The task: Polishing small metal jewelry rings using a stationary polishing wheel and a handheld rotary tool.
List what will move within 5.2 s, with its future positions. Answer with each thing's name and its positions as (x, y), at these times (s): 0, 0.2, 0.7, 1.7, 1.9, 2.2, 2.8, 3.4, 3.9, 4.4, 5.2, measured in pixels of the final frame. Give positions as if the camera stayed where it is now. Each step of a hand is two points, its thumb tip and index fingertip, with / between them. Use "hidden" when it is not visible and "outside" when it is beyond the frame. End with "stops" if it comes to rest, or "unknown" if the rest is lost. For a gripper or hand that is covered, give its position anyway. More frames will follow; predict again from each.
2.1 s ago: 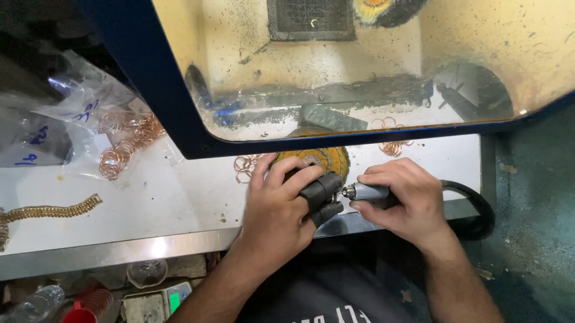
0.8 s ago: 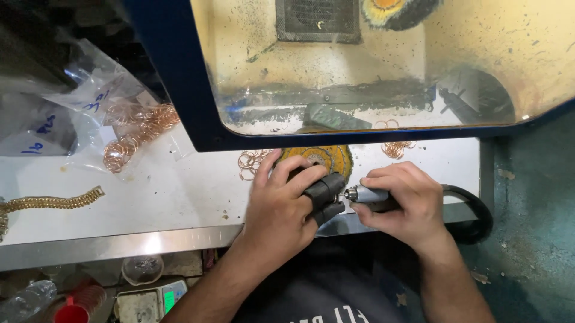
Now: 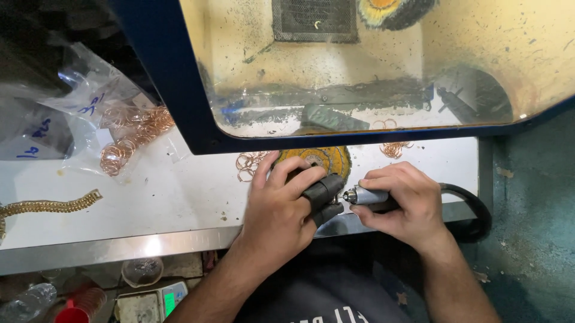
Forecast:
left hand: (314, 203)/(316, 202) (314, 202)/(319, 200) (312, 204)/(314, 204) (317, 202)/(315, 203) (317, 202)/(316, 201) (317, 202)/(317, 200) (319, 201)/(320, 199) (320, 203)/(320, 198) (323, 199)/(323, 195) (330, 200)/(324, 194) (329, 201)/(318, 198)

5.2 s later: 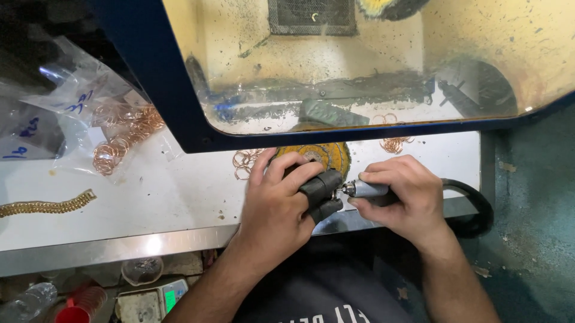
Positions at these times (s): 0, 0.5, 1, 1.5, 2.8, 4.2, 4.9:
grey handheld rotary tool: (369, 188) (370, 192) (430, 172) (428, 170) (460, 166) (448, 143) (355, 171)
left hand: (328, 198)/(317, 195) (328, 198)/(321, 192) (331, 205)/(311, 203) (340, 210)/(317, 194) (239, 210)/(226, 192) (246, 206)/(238, 184) (246, 204)/(237, 182)
right hand: (350, 193)/(361, 176) (352, 198)/(360, 180) (412, 172)/(437, 162) (411, 168)/(433, 159) (448, 168)/(472, 155) (424, 148)/(440, 141) (338, 183)/(344, 170)

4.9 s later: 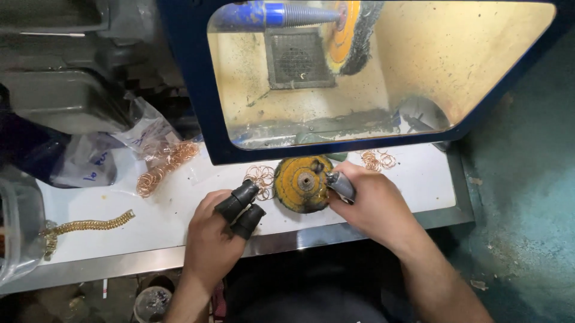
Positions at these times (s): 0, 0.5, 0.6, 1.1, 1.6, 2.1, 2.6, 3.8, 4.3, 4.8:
grey handheld rotary tool: (342, 186) (342, 187) (342, 193) (333, 193) (339, 191) (335, 205) (327, 211) (340, 186) (358, 181) (358, 194)
small metal ring: (322, 192) (315, 195) (314, 195) (315, 191) (319, 187) (317, 201) hidden (318, 206) (318, 207) (322, 201)
left hand: (254, 215)/(247, 198) (269, 225)/(254, 200) (286, 233)/(274, 205) (286, 228)/(278, 202) (287, 228)/(278, 201) (297, 230)/(294, 195) (303, 219)/(306, 207) (321, 215)/(312, 196) (322, 218)/(311, 196) (320, 214)/(305, 207)
right hand: (329, 197)/(333, 186) (327, 197)/(330, 174) (325, 201)/(330, 179) (322, 201)/(323, 180) (329, 199)/(329, 177) (322, 212)/(323, 189) (330, 225)/(323, 196) (327, 195)/(331, 174) (340, 187)/(341, 170) (335, 203)/(343, 186)

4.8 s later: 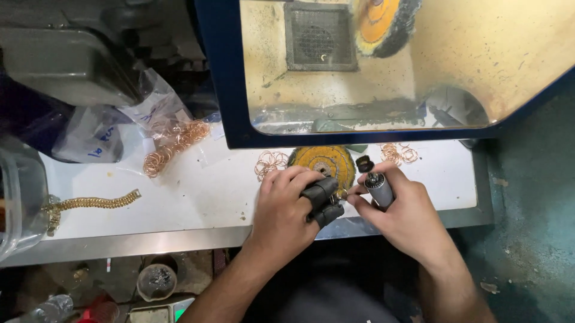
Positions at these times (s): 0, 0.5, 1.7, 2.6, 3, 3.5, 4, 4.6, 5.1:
grey handheld rotary tool: (379, 189) (369, 192) (362, 198) (365, 195) (367, 191) (368, 189) (375, 178) (391, 171) (391, 173)
left hand: (336, 208)/(321, 198) (316, 204)/(317, 204) (329, 205)/(322, 191) (337, 205)/(324, 186) (327, 202)/(321, 191) (331, 203)/(326, 186) (329, 203)/(326, 187) (339, 209)/(331, 187) (338, 209)/(327, 193)
right hand: (354, 196)/(363, 180) (344, 201)/(353, 183) (340, 206)/(352, 180) (339, 203)/(353, 178) (338, 203)/(353, 179) (340, 200)/(355, 173) (342, 197)/(373, 159) (378, 178)/(402, 162) (373, 182)/(397, 160)

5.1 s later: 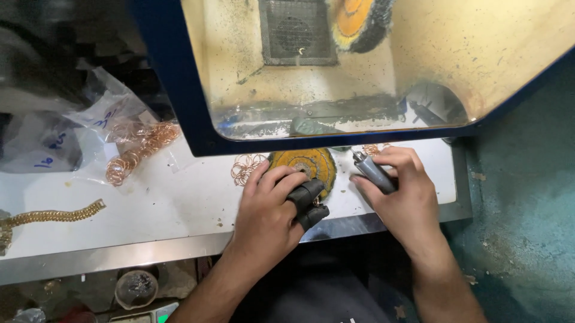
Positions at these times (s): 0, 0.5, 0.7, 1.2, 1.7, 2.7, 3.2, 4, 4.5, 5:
grey handheld rotary tool: (373, 172) (360, 200) (354, 198) stops
left hand: (319, 211)/(307, 195) (300, 215)/(306, 203) (302, 213)/(308, 199) (300, 214)/(310, 197) (305, 210)/(306, 204) (308, 209)/(307, 203) (316, 208)/(310, 199) (310, 209)/(309, 200) (306, 210)/(307, 205) (311, 209)/(304, 210)
right hand: (355, 181)/(379, 159) (342, 205)/(356, 189) (337, 206)/(349, 188) stops

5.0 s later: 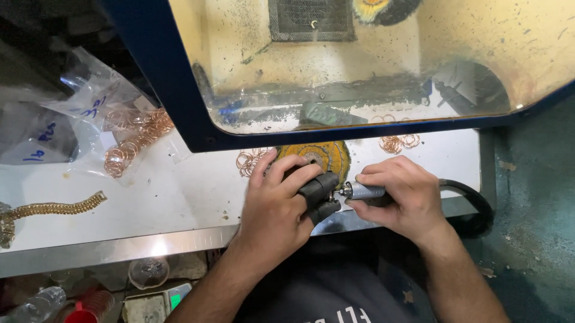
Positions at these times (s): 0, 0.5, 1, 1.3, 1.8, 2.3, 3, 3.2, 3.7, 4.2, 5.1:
left hand: (320, 204)/(312, 204) (327, 203)/(322, 189) (327, 202)/(329, 182) (331, 204)/(330, 181) (331, 203)/(328, 184) (330, 202)/(329, 183) (323, 202)/(315, 199) (324, 202)/(326, 187) (320, 204)/(321, 190) (329, 203)/(329, 185) (325, 203)/(324, 188)

